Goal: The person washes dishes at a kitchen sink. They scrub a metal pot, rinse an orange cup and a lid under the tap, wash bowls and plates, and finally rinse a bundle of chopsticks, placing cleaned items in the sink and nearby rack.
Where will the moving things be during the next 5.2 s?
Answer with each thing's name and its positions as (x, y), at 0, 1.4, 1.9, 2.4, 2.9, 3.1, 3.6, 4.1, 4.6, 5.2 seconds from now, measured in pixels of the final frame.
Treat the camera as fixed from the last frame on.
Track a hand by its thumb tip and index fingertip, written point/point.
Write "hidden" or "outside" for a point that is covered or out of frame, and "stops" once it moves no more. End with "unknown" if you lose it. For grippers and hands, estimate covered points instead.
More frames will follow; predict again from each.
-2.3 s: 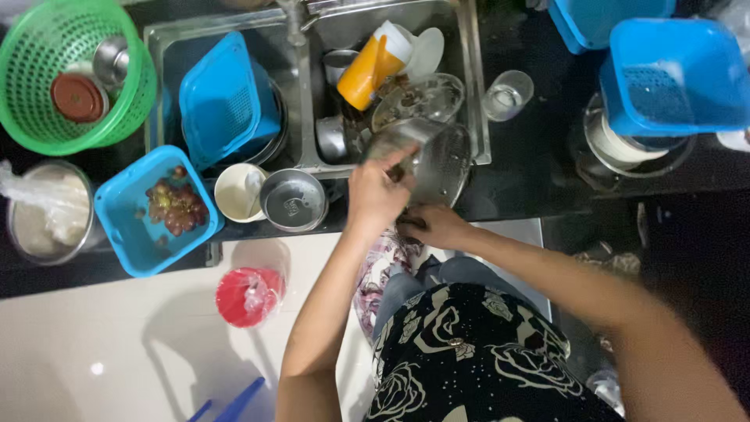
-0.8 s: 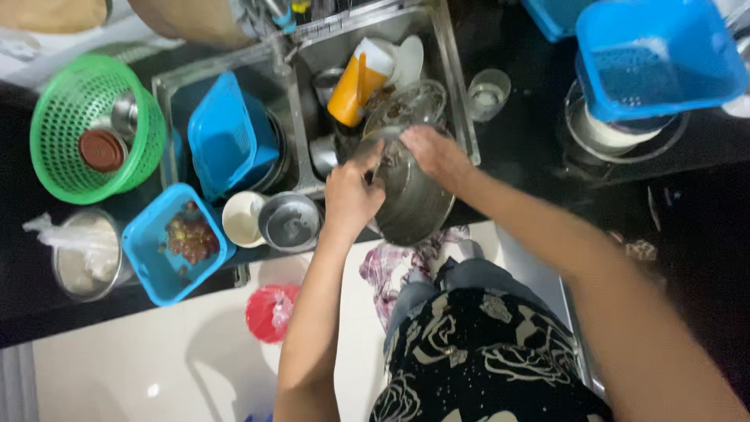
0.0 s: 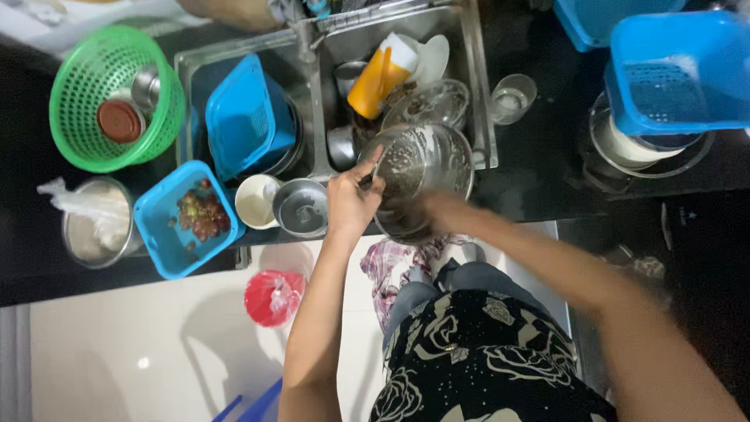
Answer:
metal pot: (418, 182) (427, 181) (431, 174) (438, 172) (439, 182) (445, 174) (453, 178) (453, 181) (457, 186) (453, 177)
dark scouring pad: (412, 209) (432, 161) (435, 221) (465, 179) (450, 133) (420, 226) (413, 173) (438, 133) (469, 155) (442, 163)
left hand: (376, 179)/(378, 148) (387, 196)/(385, 158) (391, 182)/(389, 145) (395, 179)/(399, 140) (406, 187)/(413, 145) (410, 187)/(415, 148) (398, 165)/(397, 184) (412, 185)/(402, 171) (406, 196)/(405, 169) (407, 204)/(402, 169)
right hand: (429, 218)/(416, 208) (419, 180)/(420, 171) (455, 240)/(447, 232) (474, 203)/(475, 190) (467, 170)/(456, 154) (426, 224)/(413, 199) (402, 181)/(400, 188) (452, 129)/(444, 139) (468, 177)/(465, 160) (409, 216)/(409, 208)

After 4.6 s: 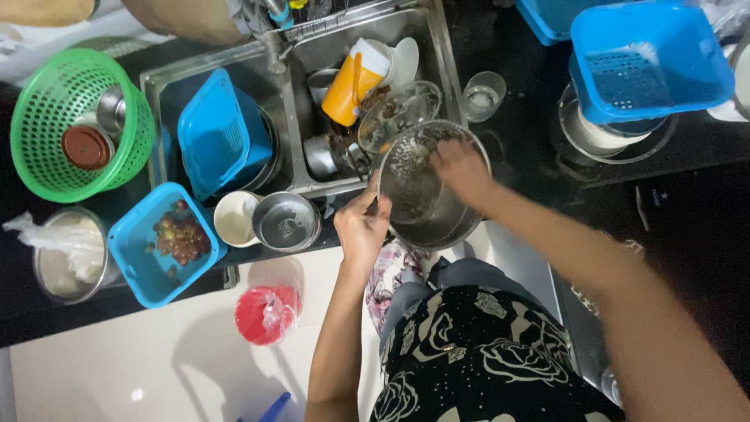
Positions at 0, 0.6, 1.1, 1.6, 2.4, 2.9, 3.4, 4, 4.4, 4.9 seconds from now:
metal pot: (431, 184) (425, 178) (437, 187) (437, 192) (437, 188) (450, 201) (441, 194) (440, 193) (453, 189) (471, 172)
dark scouring pad: (443, 152) (417, 163) (395, 171) (445, 149) (395, 234) (417, 140) (403, 217) (417, 187) stops
clear drinking glass: (483, 96) (483, 96) (483, 96) (483, 96) (483, 96) (483, 96) (483, 96) (483, 91) (491, 73) (489, 48)
left hand: (383, 199)/(378, 172) (385, 206)/(376, 172) (385, 214)/(374, 180) (389, 208)/(382, 175) (380, 191)/(374, 182) (387, 192)/(386, 167) (381, 202)/(375, 181) (387, 214)/(382, 199) (397, 216)/(391, 202) (408, 203)/(402, 186)
right hand: (445, 174)/(440, 158) (390, 218)/(389, 210) (386, 188)/(381, 177) (451, 171)/(445, 161) (405, 249)/(405, 244) (433, 159)/(441, 157) (410, 231)/(404, 224) (492, 113)/(485, 108) (483, 86)/(493, 86) (486, 66)/(492, 74)

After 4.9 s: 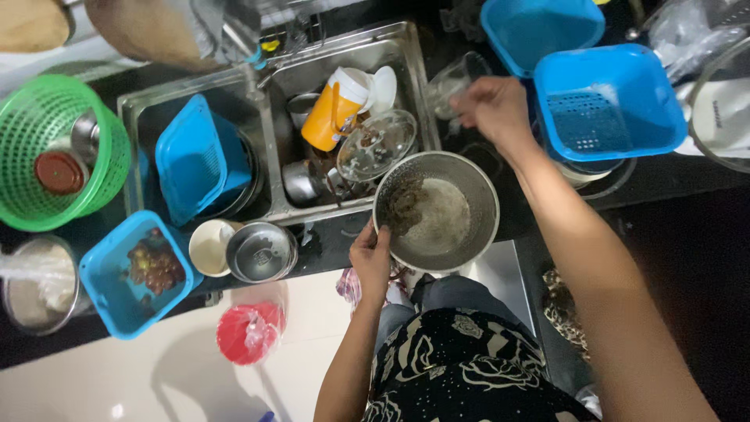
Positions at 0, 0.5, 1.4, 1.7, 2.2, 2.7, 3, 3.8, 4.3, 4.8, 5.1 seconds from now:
metal pot: (435, 211) (455, 179) (415, 104) (430, 113) (475, 66) stops
clear drinking glass: (455, 87) (448, 184) hidden hidden hidden hidden hidden hidden (475, 94) stops
metal faucet lever: (265, 82) (265, 82) (265, 82) (265, 82) (265, 82) (265, 82) (265, 82) (265, 82) (265, 82) (267, 69) (275, 68)
left hand: (384, 228)/(378, 211) (396, 194)/(399, 189) (386, 140)/(398, 148) (405, 173)/(415, 181) (391, 198)/(394, 197) (370, 177)/(370, 181) (343, 190)/(346, 187) (376, 171)/(376, 161) (338, 157)/(338, 152) (316, 147)/(312, 144) (317, 152)/(313, 147)
right hand: (454, 100)/(461, 108) (434, 218)/(437, 208) (404, 201)/(407, 181) (414, 220)/(424, 204) (430, 261)/(436, 243) (436, 272)/(438, 256) (406, 261)/(405, 246) (386, 162)/(379, 157) (309, 107)/(303, 107) (283, 91)/(264, 61) (284, 92)/(269, 67)

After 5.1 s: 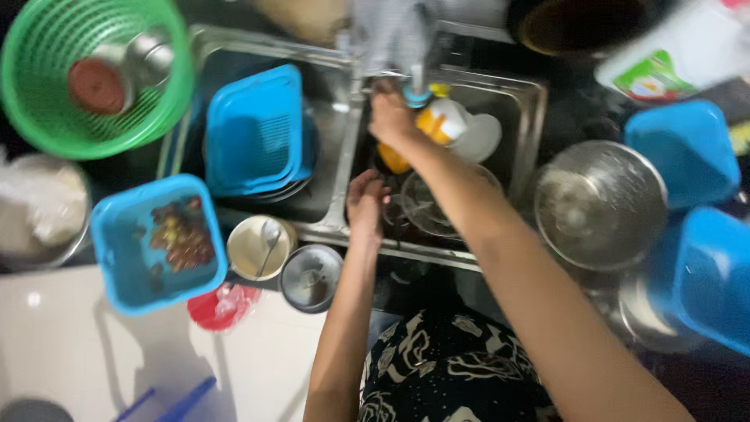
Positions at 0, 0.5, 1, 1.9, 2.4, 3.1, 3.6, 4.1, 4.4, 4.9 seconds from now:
clear drinking glass: (574, 215) (574, 215) (574, 215) (570, 208) (587, 193) (405, 135) (411, 140) (403, 141) (416, 138) (409, 142)
left hand: (377, 182)/(372, 173) (358, 166)/(359, 162) (404, 115)/(404, 116) (417, 114)/(421, 110) (417, 123)/(419, 116) (397, 123)/(391, 113) (409, 110)/(421, 107) (395, 110)/(399, 108) (409, 113)/(403, 108) (385, 123)/(407, 121)
right hand: (372, 114)/(369, 81) (359, 114)/(361, 102) (392, 105)/(384, 118) (558, 218)/(569, 217) (617, 193)/(608, 190) (394, 100)/(403, 104) (408, 118)/(406, 122) (401, 139)/(403, 137) (417, 109)/(416, 135) (396, 156)/(399, 149)

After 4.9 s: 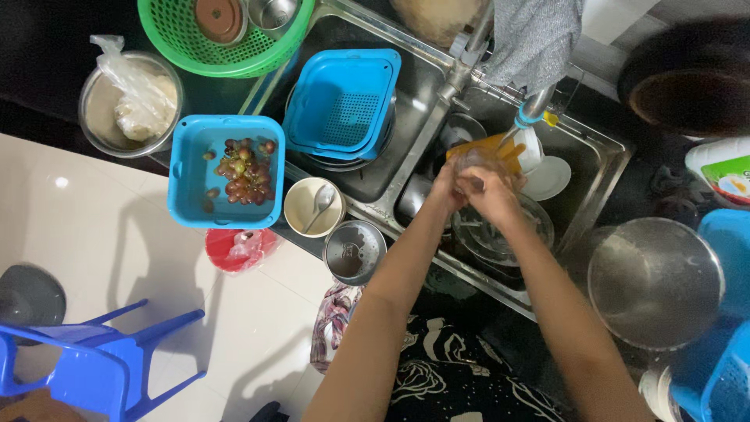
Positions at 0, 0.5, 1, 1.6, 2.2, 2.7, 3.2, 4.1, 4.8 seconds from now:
clear drinking glass: (478, 173) (470, 184) (476, 171) (475, 164) (468, 174) (479, 177) (478, 183) (473, 172) (458, 172)
left hand: (458, 147)/(481, 152) (475, 150)/(480, 158) (461, 141)/(469, 145) (459, 140)/(477, 152) (445, 149)/(474, 160) (459, 157)/(472, 165) (480, 161)/(472, 142) (465, 141)/(491, 147) (453, 139)/(465, 150)
right hand: (460, 182)/(464, 176) (479, 152)/(469, 162) (466, 189)/(460, 180) (479, 155)/(483, 161) (461, 159)/(459, 164) (481, 204)/(474, 195) (493, 150)/(485, 159) (489, 162)/(482, 154) (480, 152)/(471, 156)

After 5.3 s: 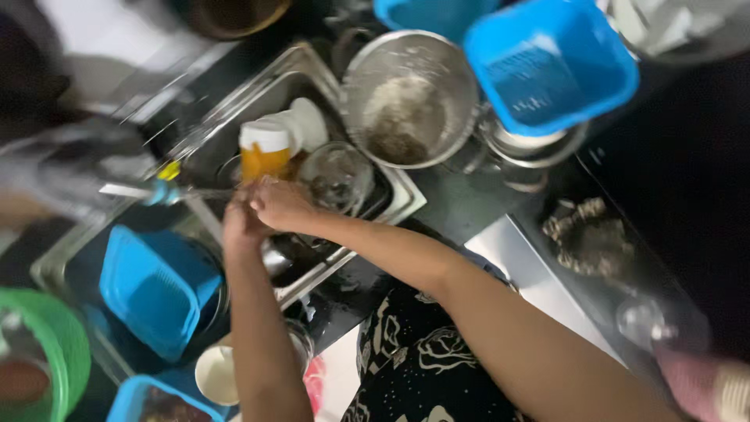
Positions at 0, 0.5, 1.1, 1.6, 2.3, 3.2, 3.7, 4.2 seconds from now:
clear drinking glass: (252, 202) (344, 211) (640, 98) hidden hidden hidden hidden hidden
orange cup with white rim: (266, 152) (257, 172) (266, 161) (264, 137) (235, 136) (234, 154) (230, 155) (267, 175)
left hand: (250, 183)/(265, 172) (240, 173)/(243, 154) (247, 159)/(245, 153) (252, 138)/(245, 130) (239, 149)/(232, 142) (261, 170)/(254, 158) (231, 167)/(203, 150) (237, 153)/(213, 144)
right hand: (241, 196)/(250, 188) (351, 239)/(342, 238) (626, 113)/(621, 111) (630, 65)/(629, 70) (206, 130)/(199, 118) (229, 151)/(226, 153) (247, 171)/(247, 158) (218, 150)/(228, 143)

